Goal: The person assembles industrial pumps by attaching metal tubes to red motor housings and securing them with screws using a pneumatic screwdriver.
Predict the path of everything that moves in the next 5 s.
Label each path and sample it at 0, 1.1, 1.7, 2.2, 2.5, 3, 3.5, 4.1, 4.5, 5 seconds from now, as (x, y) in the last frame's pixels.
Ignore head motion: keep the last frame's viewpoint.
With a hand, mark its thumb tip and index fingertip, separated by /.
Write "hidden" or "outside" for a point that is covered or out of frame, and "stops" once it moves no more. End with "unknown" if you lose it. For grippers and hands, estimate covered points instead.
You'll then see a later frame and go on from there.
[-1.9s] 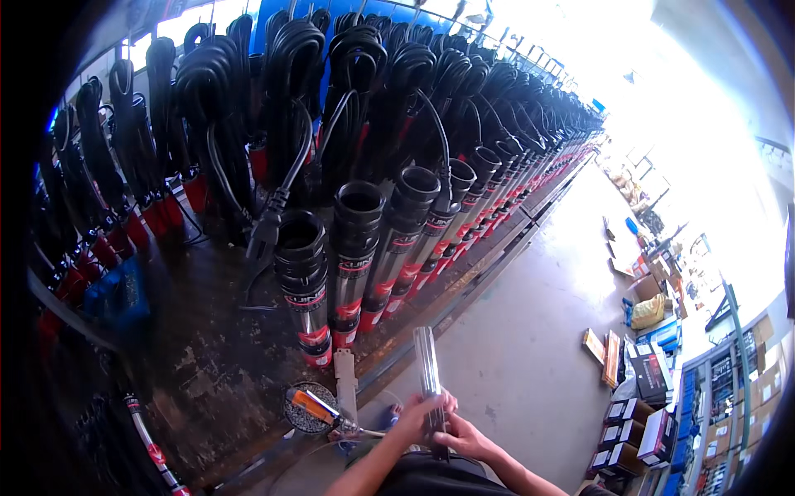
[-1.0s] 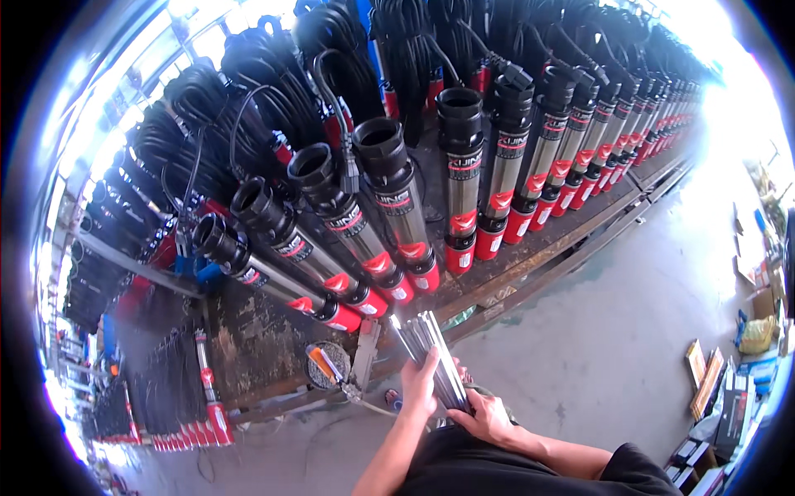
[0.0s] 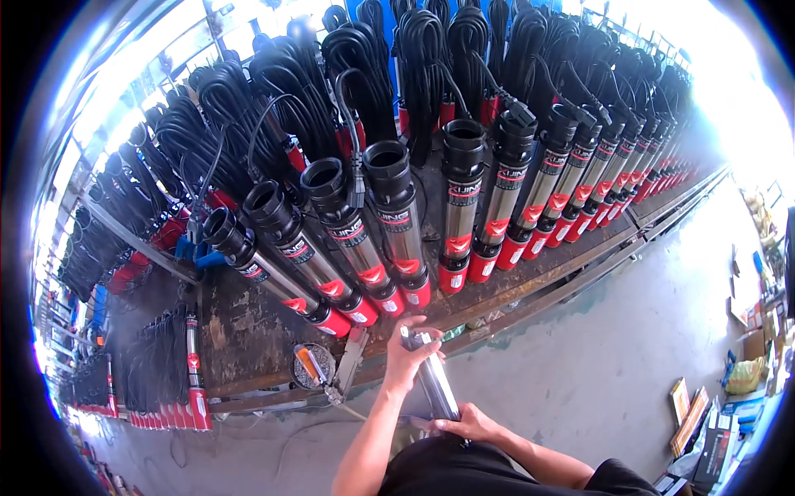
bundle of shiny metal strips: (434, 378) (437, 371) (549, 286) (567, 271) (568, 278) stops
stack of flat gray notched strips: (352, 357) (352, 357) (350, 346) (352, 339) (391, 333) (462, 321) (533, 304) (543, 285) stops
orange pneumatic screwdriver: (311, 366) (311, 366) (311, 366) (311, 366) (311, 366) (311, 366) (311, 366) (336, 362) (437, 336) (513, 320)
round dish of screws: (313, 367) (313, 367) (313, 367) (313, 367) (313, 367) (313, 367) (313, 367) (339, 362) (435, 335) (517, 321)
left hand: (438, 343)/(422, 317) (415, 331)/(409, 323) (360, 368)/(331, 351) (356, 357)/(341, 352) (380, 358)/(360, 360) (494, 335)/(502, 354) (281, 369)/(264, 379) (327, 350)/(299, 357) (426, 330)/(393, 342) (517, 319)/(490, 308)
right hand: (436, 424)/(434, 417) (437, 412)/(445, 415) (535, 318)/(547, 314) (555, 298)/(572, 292) (476, 350)/(482, 345) (435, 394)/(443, 403) (514, 343)/(519, 345) (513, 332)/(535, 313) (445, 367)/(462, 330) (503, 349)/(528, 341)

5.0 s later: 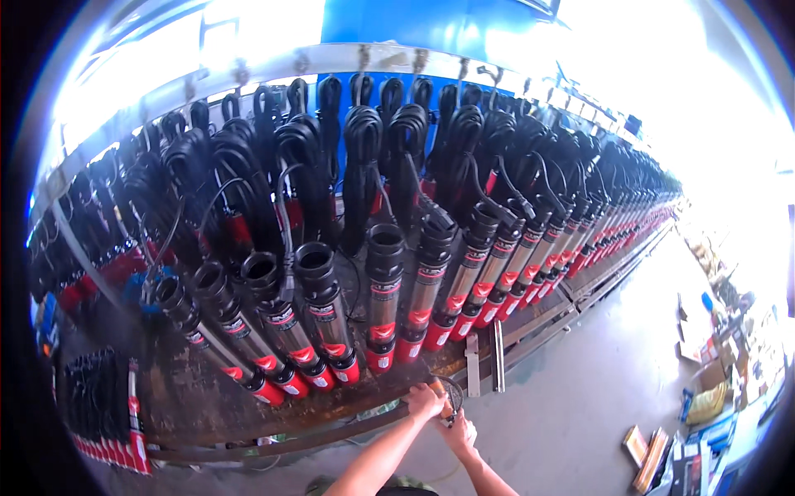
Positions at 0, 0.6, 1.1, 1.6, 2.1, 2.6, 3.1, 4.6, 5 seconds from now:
orange pneumatic screwdriver: (441, 397) (447, 373) (439, 374) stops
round dish of screws: (445, 397) (443, 376) (434, 377) stops
steel pump with red motor housing: (217, 350) (217, 350) (217, 350) (217, 350) (213, 351) (182, 396) (186, 415) (191, 435) (189, 436)
coiled black power cable: (238, 186) (238, 186) (238, 186) (238, 186) (238, 186) (238, 186) (242, 199) (212, 370) (219, 378)
left hand: (447, 395)/(419, 384) (361, 454)/(357, 452) (200, 429)/(187, 423) (185, 285)/(184, 269) (205, 290)/(204, 280) (108, 375)/(107, 364) (156, 483)/(150, 475) (115, 456)/(122, 450) (113, 458)/(119, 451)
right hand: (433, 422)/(458, 415) (447, 398)/(476, 379) (400, 482)/(422, 474) (291, 450)/(301, 436) (292, 480)/(300, 469) (215, 385)/(217, 369) (183, 239)/(194, 215) (167, 328)/(166, 321) (237, 388)/(237, 368)

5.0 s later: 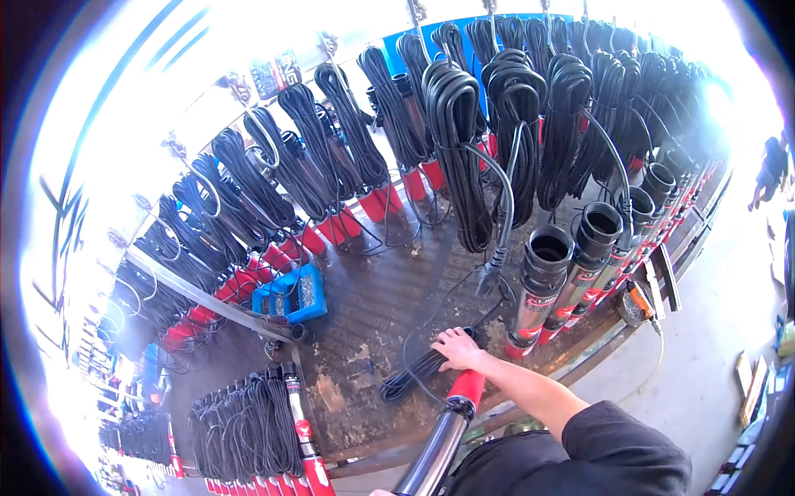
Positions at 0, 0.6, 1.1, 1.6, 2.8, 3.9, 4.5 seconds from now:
steel pump with red motor housing: (439, 446) (402, 441) (442, 445) (476, 441) (487, 472) (507, 479) (526, 440)
coiled black power cable: (429, 365) (443, 357) stops
left hand: outside outside outside outside (493, 417)/(495, 423) (480, 447)/(489, 429) (508, 446)/(490, 425)
right hand: (440, 369)/(435, 346) (465, 374)/(455, 373) (471, 366)/(450, 376) (492, 413)/(482, 435) (576, 380)/(574, 373) (523, 419)/(509, 414) (543, 421)/(516, 416)

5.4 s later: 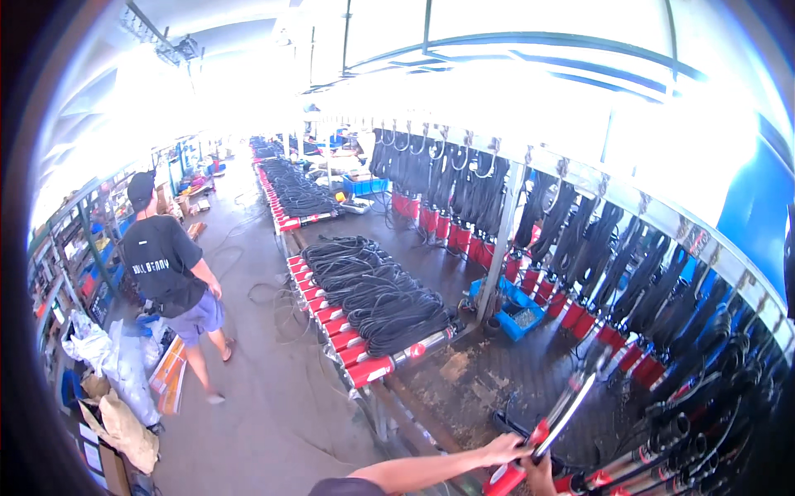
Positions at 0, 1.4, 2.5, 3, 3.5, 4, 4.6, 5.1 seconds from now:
steel pump with red motor housing: (549, 422) (516, 470) (516, 471) (514, 458) (518, 459) (517, 469) (517, 470) (530, 472)
left hand: (529, 454)/(521, 456) (506, 491)/(501, 474) (503, 485)/(503, 471) (501, 478)/(501, 475) (507, 481)/(506, 478) (504, 489)/(499, 478) (505, 490)/(504, 485) outside/(531, 494)
right hand: (524, 456)/(530, 447) (503, 484)/(504, 487) (513, 494)/(511, 495) outside outside (520, 489)/(520, 488) outside outside

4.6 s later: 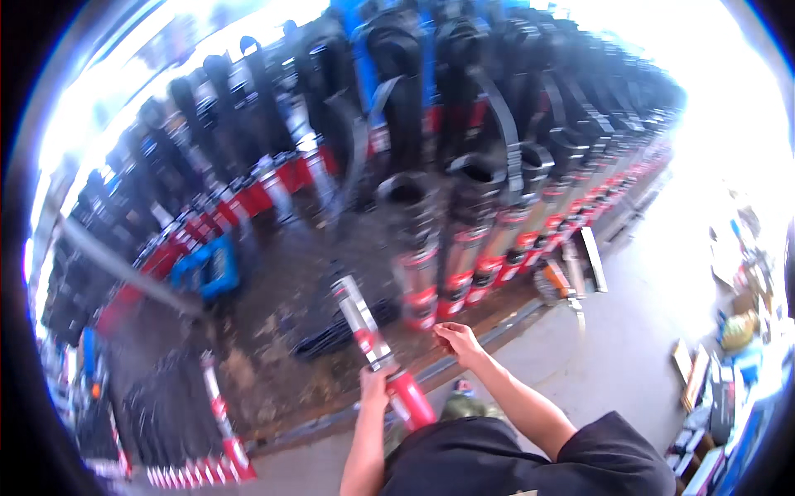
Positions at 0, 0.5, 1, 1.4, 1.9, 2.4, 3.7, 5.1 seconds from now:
orange pneumatic screwdriver: (558, 280) (540, 299) (514, 324) (484, 351) (429, 330) (427, 333) (425, 334) hidden
left hand: (393, 367)/(387, 364) (413, 347)/(409, 342) (403, 358)/(387, 357) (400, 360)/(388, 358) (397, 364)/(386, 359) (396, 363)/(380, 360) (397, 363)/(381, 361) (385, 349)/(377, 351)
right hand: (437, 325)/(435, 328) (573, 258)/(573, 257) (582, 279)/(574, 281) (477, 334)/(463, 322) (399, 337)/(404, 325) (398, 340)/(402, 329) (397, 340)/(399, 329) (426, 338)/(432, 342)

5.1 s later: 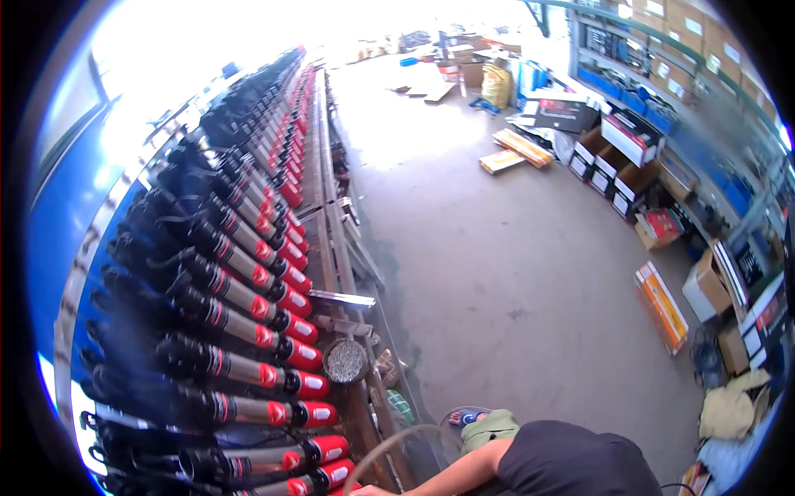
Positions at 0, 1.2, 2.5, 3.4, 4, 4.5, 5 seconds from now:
orange pneumatic screwdriver: hidden (451, 385) outside outside outside outside outside
left hand: outside (325, 366)/(329, 369) outside outside outside outside outside
right hand: outside (429, 395)/(428, 386) outside outside outside outside outside

